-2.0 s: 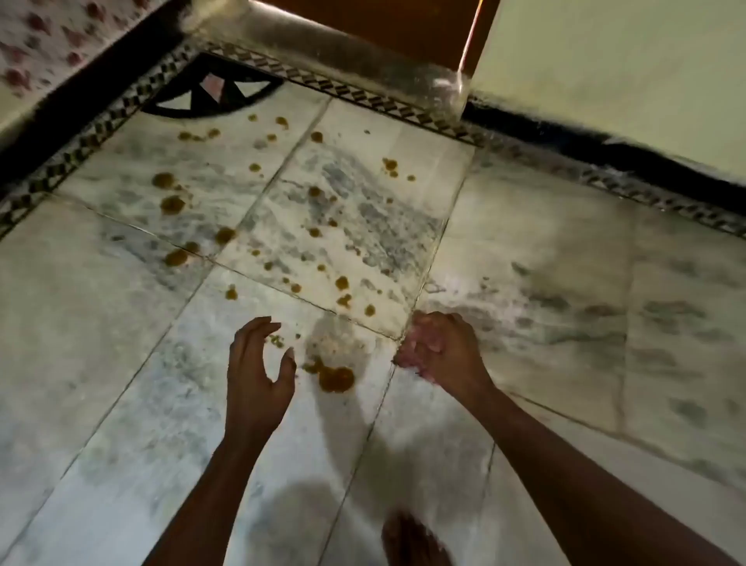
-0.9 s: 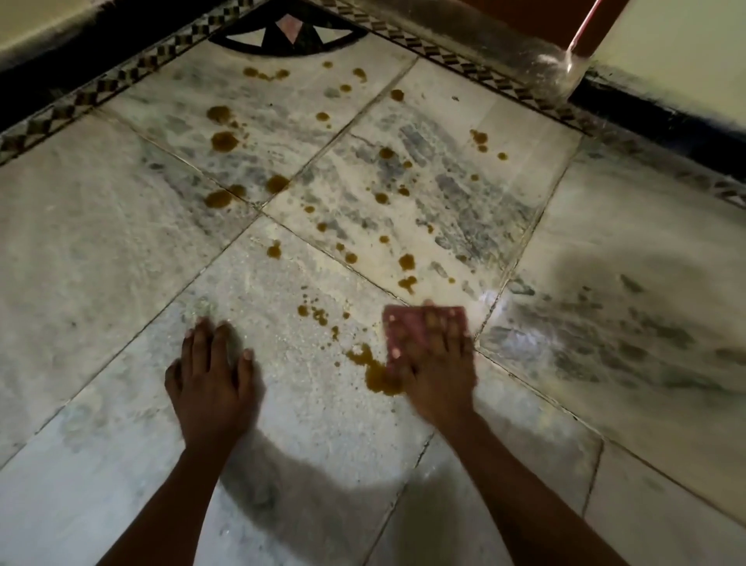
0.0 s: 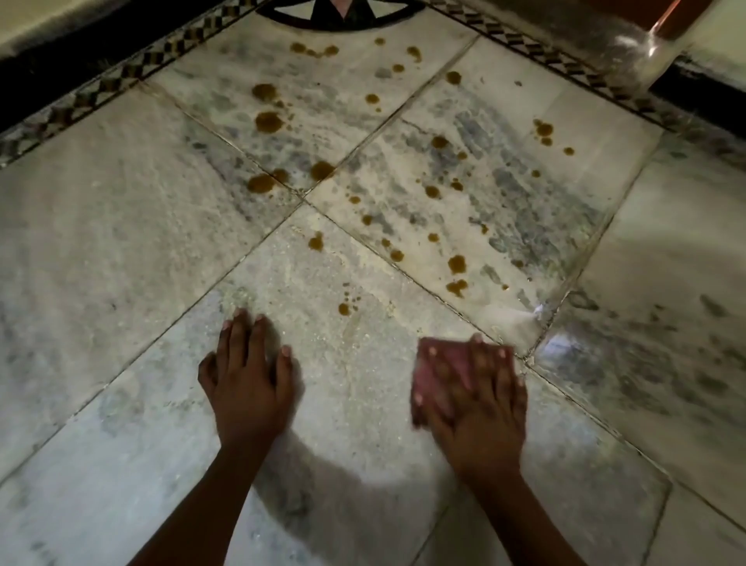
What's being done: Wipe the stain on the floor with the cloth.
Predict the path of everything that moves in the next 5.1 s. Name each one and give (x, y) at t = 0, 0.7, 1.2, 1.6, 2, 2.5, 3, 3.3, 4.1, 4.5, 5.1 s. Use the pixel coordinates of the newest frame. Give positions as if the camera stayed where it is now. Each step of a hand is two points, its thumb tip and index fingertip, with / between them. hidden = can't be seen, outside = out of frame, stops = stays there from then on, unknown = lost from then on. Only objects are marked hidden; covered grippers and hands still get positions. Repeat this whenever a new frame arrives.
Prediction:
pink cleaning cloth: (457, 376) (396, 321) (344, 269) (346, 265) (313, 262) (306, 249) (303, 215) (252, 201) (256, 179) (257, 198) (277, 144)
left hand: (281, 349)/(258, 319) (227, 307)/(201, 280) (221, 306)/(196, 280) (212, 305)/(185, 280) (214, 303)/(185, 278) (214, 305)/(184, 280) (213, 306)/(187, 281) (212, 306)/(188, 282) (169, 222)/(143, 204) (164, 207)/(140, 188) (167, 209)/(142, 191)
right hand: (423, 398)/(443, 348) (355, 337)/(376, 293) (308, 289)/(327, 248) (319, 291)/(328, 245) (292, 294)/(296, 247) (287, 284)/(286, 240) (284, 240)/(289, 198) (230, 226)/(232, 187) (228, 208)/(229, 169) (251, 230)/(235, 189) (254, 164)/(265, 130)

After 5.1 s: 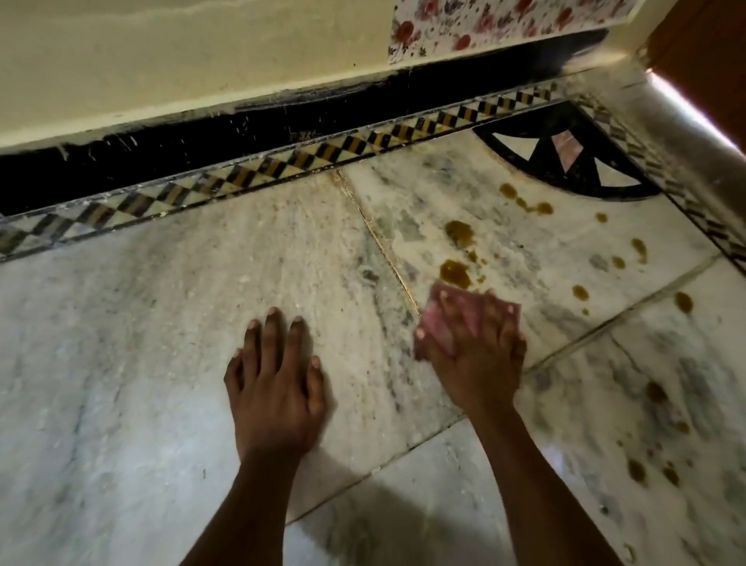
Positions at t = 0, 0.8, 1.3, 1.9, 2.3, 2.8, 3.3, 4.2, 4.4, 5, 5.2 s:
pink cleaning cloth: (464, 321) (396, 325) (418, 313) (433, 278) (349, 236) (366, 225) (398, 258) (469, 317) (489, 417) (573, 435) (515, 455)
left hand: (313, 361)/(292, 318) (312, 360)/(292, 318) (311, 360)/(293, 319) (310, 362)/(291, 320) (311, 361)/(294, 320) (311, 362)/(294, 320) (310, 359)/(291, 319) (313, 362)/(296, 320) (317, 367)/(301, 324) (436, 513)/(424, 445) (439, 515)/(427, 447)
right hand: (428, 333)/(453, 293) (363, 355)/(376, 303) (384, 338)/(399, 287) (398, 295)/(415, 258) (326, 254)/(323, 219) (342, 240)/(344, 207) (368, 272)/(376, 235) (426, 323)/(443, 286) (455, 436)/(470, 382) (530, 457)/(549, 399) (485, 490)/(490, 433)

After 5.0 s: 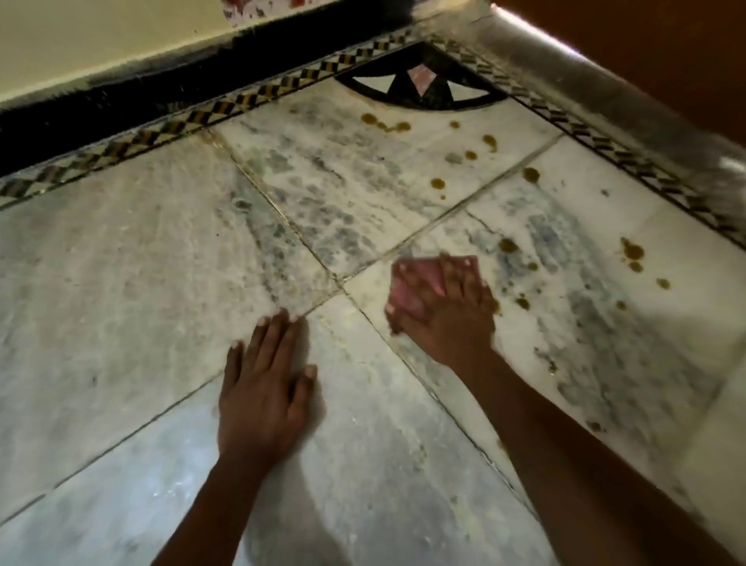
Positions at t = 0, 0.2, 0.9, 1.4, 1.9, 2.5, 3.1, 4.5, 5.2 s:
pink cleaning cloth: (429, 286) (382, 313) (506, 338) (546, 368) (580, 410) (613, 463) (628, 455) (528, 331) (515, 245)
left hand: (307, 365)/(292, 316) (310, 367)/(295, 317) (312, 361)/(300, 315) (320, 375)/(303, 328) (439, 441)/(422, 387) (443, 443)/(425, 388) (436, 392)/(418, 335) (418, 285)/(395, 256) (412, 286)/(394, 258)
right hand: (394, 312)/(408, 265) (358, 345)/(359, 301) (463, 354)/(480, 311) (503, 373)/(515, 337) (530, 413)/(545, 373) (577, 476)/(578, 427) (595, 474)/(595, 422) (523, 367)/(506, 331) (479, 252)/(490, 227)

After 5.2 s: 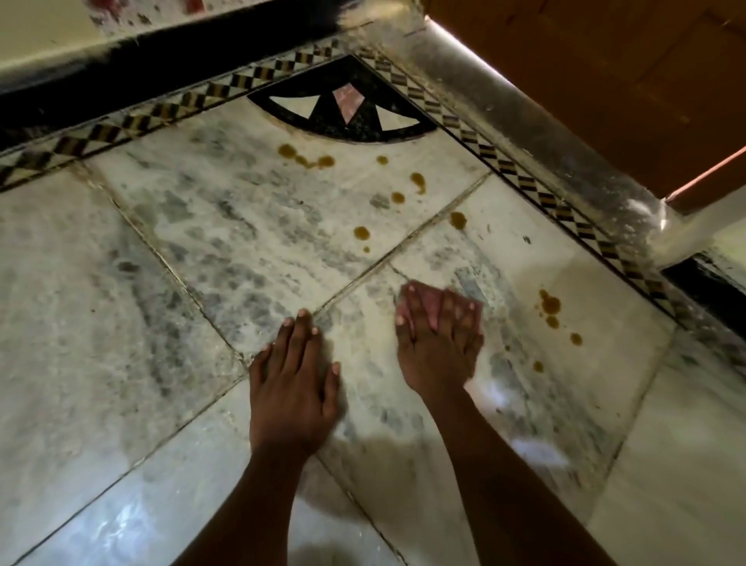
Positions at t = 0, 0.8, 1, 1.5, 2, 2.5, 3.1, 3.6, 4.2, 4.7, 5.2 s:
pink cleaning cloth: (438, 310) (402, 326) (406, 327) (411, 294) (401, 303) (411, 303) (383, 317) (362, 333) (380, 293) (352, 239) (332, 206)
left hand: (330, 365)/(311, 330) (332, 364)/(314, 329) (330, 365)/(311, 330) (329, 363)/(311, 328) (330, 364)/(312, 329) (329, 364)/(311, 331) (329, 364)/(311, 330) (331, 365)/(313, 331) (233, 278)/(225, 241) (227, 274)/(218, 235) (225, 273)/(219, 236)
right hand: (403, 319)/(415, 288) (410, 320)/(397, 298) (438, 294)/(435, 297) (398, 286)/(406, 272) (394, 299)/(412, 300) (459, 274)/(462, 261) (378, 320)/(387, 282) (348, 337)/(366, 297) (363, 297)/(391, 265) (328, 240)/(370, 222) (309, 202)/(354, 187)

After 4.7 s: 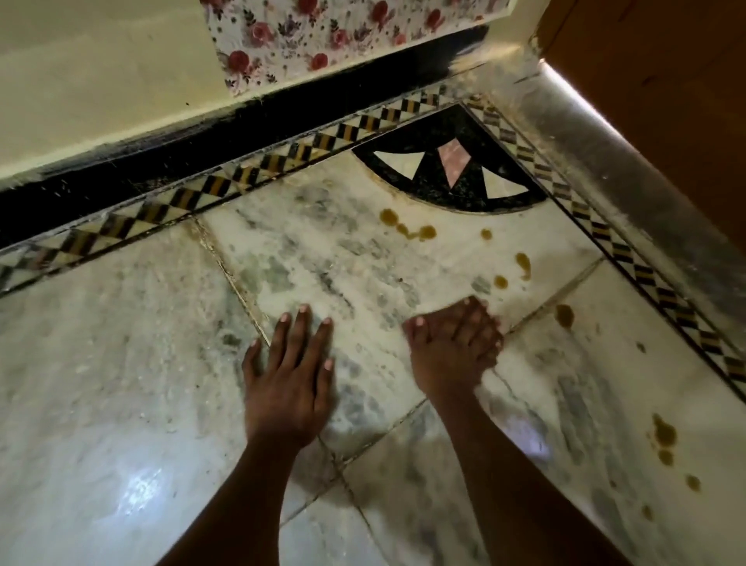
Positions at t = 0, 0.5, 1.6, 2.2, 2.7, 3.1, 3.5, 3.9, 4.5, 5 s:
pink cleaning cloth: (446, 323) (431, 286) (361, 220) (307, 246) (301, 205) (372, 194) (414, 247) (392, 277) (431, 367) (525, 447)
left hand: (325, 363)/(320, 318) (323, 360)/(320, 317) (323, 360)/(318, 316) (323, 361)/(317, 317) (324, 360)/(318, 317) (323, 359)/(319, 316) (323, 361)/(319, 316) (324, 359)/(320, 316) (324, 360)/(321, 318) (394, 409)/(402, 380)
right hand: (422, 322)/(468, 306) (408, 280)/(456, 266) (342, 222)/(374, 197) (288, 254)/(294, 212) (284, 209)/(295, 175) (353, 188)/(383, 168) (391, 250)/(422, 222) (375, 290)/(386, 250) (416, 377)/(406, 338) (594, 422)/(519, 401)

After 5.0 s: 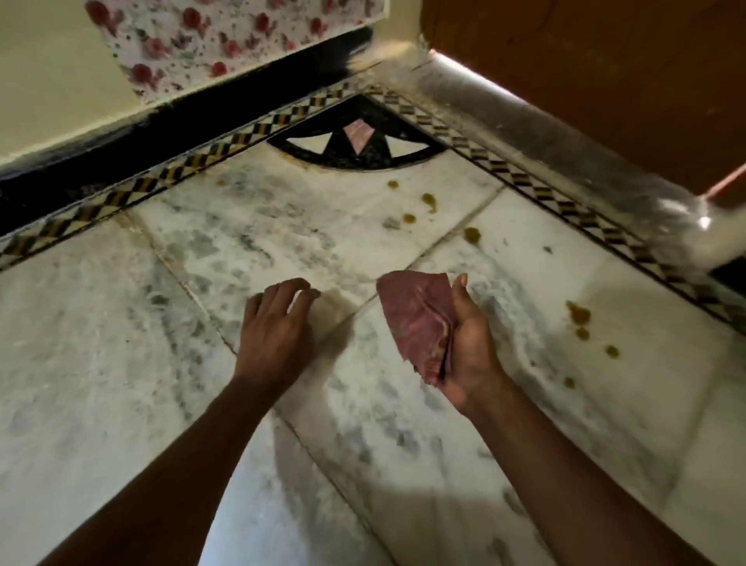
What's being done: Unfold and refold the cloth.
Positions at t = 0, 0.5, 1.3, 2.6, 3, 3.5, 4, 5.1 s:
pink cleaning cloth: (417, 321) (566, 353) (530, 422) (542, 447) (561, 453) (527, 444) (551, 458) (479, 451)
left hand: (305, 323)/(311, 297) (581, 433)/(562, 425) (554, 343)/(575, 332) (432, 397)/(486, 428) (504, 420)/(493, 419) (478, 427)/(445, 389) (506, 439)/(460, 403) (432, 416)/(451, 402)
right hand: (460, 276)/(410, 287) (634, 318)/(529, 313) (528, 439)/(516, 323) (560, 431)/(569, 383) (550, 447)/(572, 401) (559, 418)/(576, 394) (555, 412)/(576, 393) (507, 398)/(508, 396)

